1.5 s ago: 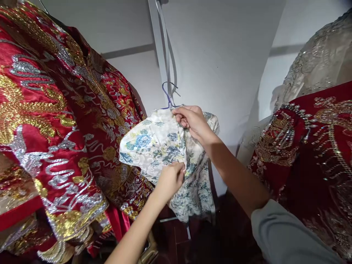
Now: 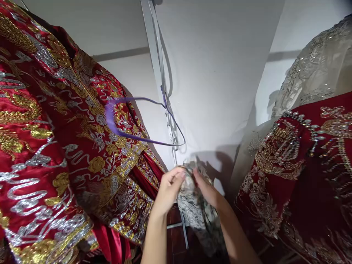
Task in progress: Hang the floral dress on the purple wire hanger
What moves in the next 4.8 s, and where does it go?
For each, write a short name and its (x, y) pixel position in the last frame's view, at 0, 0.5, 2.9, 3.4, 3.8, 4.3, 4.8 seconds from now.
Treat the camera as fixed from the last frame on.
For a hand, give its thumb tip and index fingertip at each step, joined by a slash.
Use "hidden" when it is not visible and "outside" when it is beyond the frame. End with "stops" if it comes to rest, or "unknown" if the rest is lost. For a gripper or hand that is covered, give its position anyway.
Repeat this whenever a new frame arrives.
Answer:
white floral dress: (195, 205) (190, 212) (163, 175) (159, 177) (170, 170) (185, 192) (210, 218)
purple wire hanger: (154, 119) (154, 119) (154, 119) (154, 119) (157, 109) (174, 151) (174, 162)
left hand: (186, 174)/(189, 178) (184, 192)/(186, 195) (89, 134)/(106, 128) (113, 144)/(106, 136) (104, 145)/(109, 156) (157, 206)/(163, 194) (230, 231)/(218, 207)
right hand: (192, 169)/(187, 181) (189, 183)/(190, 177) (195, 152)/(194, 148) (198, 141)/(196, 137) (209, 119)/(209, 111) (214, 142)/(233, 131) (193, 174)/(184, 169)

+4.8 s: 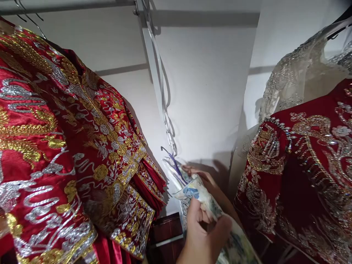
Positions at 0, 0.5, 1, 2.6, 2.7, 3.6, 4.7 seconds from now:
white floral dress: (212, 213) (169, 207) (181, 192) (177, 177) (173, 174) (167, 172) (183, 165)
purple wire hanger: (176, 166) (171, 161) (182, 148) (178, 118) (171, 114) (170, 121) (170, 121)
left hand: (230, 219)/(218, 203) (213, 175)/(200, 184) (139, 173)/(127, 163) (141, 152)/(132, 138) (141, 156)/(129, 144) (145, 179)/(145, 174) (191, 186)/(192, 193)
right hand: (194, 175)/(185, 172) (222, 181)/(216, 182) (229, 172)/(222, 171) (211, 134)/(208, 138) (204, 129)/(202, 133) (171, 176)/(172, 181) (180, 136)/(180, 141)

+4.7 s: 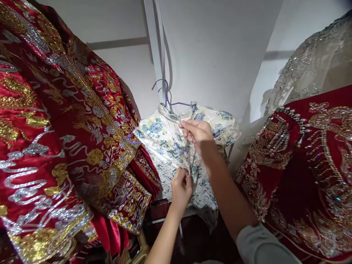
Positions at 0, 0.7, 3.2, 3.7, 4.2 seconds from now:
white floral dress: (181, 154) (174, 164) (190, 213) (157, 192) (181, 170)
purple wire hanger: (172, 105) (172, 105) (172, 105) (172, 105) (168, 112)
left hand: (188, 175)/(188, 181) (166, 115)/(169, 116) (160, 213)/(154, 218) (125, 198)/(118, 213) (140, 172)/(137, 180)
right hand: (180, 122)/(179, 128) (169, 121)/(171, 127) (197, 181)/(206, 179) (171, 130)/(168, 133) (195, 116)/(191, 111)

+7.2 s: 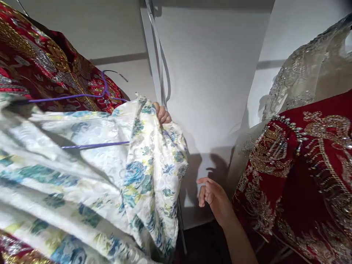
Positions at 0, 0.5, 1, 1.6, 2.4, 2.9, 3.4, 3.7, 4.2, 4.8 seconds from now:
white floral dress: hidden hidden (166, 180) (169, 175) (173, 173) (166, 177) (165, 168) (189, 176) (195, 232) (188, 244)
right hand: (205, 182)/(197, 185) (201, 191)/(200, 208) (177, 189)/(180, 196) (178, 201)/(179, 210) (164, 127)/(161, 132) (170, 130)/(167, 137) (174, 176)/(176, 185) (190, 191)/(192, 201) unknown

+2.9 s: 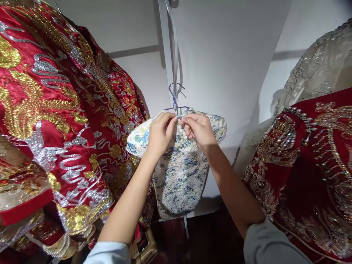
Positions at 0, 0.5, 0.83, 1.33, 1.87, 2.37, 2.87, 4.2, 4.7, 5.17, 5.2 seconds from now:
white floral dress: (179, 158) (176, 153) (197, 162) (202, 205) (195, 214) (193, 189) (179, 181) (183, 155) (192, 153) (194, 158) (196, 159)
purple wire hanger: (176, 107) (176, 107) (176, 107) (176, 107) (176, 107) (176, 107) (176, 107) (174, 107) (175, 105) (157, 110) (155, 112)
left hand: (177, 119)/(179, 117) (113, 137)/(121, 134) (162, 156)/(164, 155) (206, 180)/(206, 185) (181, 194)/(187, 194) (168, 209)/(169, 192) (145, 170)/(147, 167) (147, 114)/(147, 121) (151, 120)/(149, 118) (151, 113)/(152, 121) (149, 112)/(151, 122)
right hand: (182, 117)/(180, 124) (184, 160)/(186, 167) (198, 174)/(200, 182) unknown

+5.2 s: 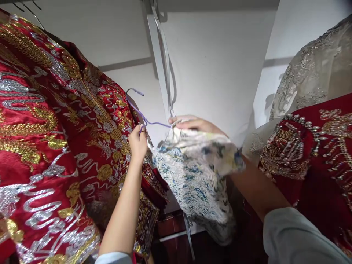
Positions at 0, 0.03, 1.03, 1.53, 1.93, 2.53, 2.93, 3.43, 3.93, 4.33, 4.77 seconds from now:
white floral dress: (195, 176) (197, 177) (183, 191) (179, 186) (180, 180) (182, 184) (183, 178) (186, 172) (182, 173) (179, 173) (183, 167)
purple wire hanger: (150, 126) (147, 128) (192, 106) (178, 132) stops
left hand: (144, 126)/(146, 135) (143, 126)/(145, 137) (133, 173)/(150, 162) (170, 208)/(163, 199) (177, 216)/(171, 200) (191, 217)/(184, 199) (193, 209)/(187, 197) (191, 201)/(193, 201) (178, 168)/(178, 157) (160, 132)/(162, 135) unknown
right hand: (174, 133)/(170, 129) (170, 139)/(165, 136) (244, 118)/(238, 123) (233, 148)/(233, 143) (188, 202)/(195, 219) (196, 188)/(203, 202) (193, 197)/(196, 206) (187, 164)/(188, 170) (183, 134)/(184, 142) (180, 152)/(186, 160) (185, 187)/(193, 197)

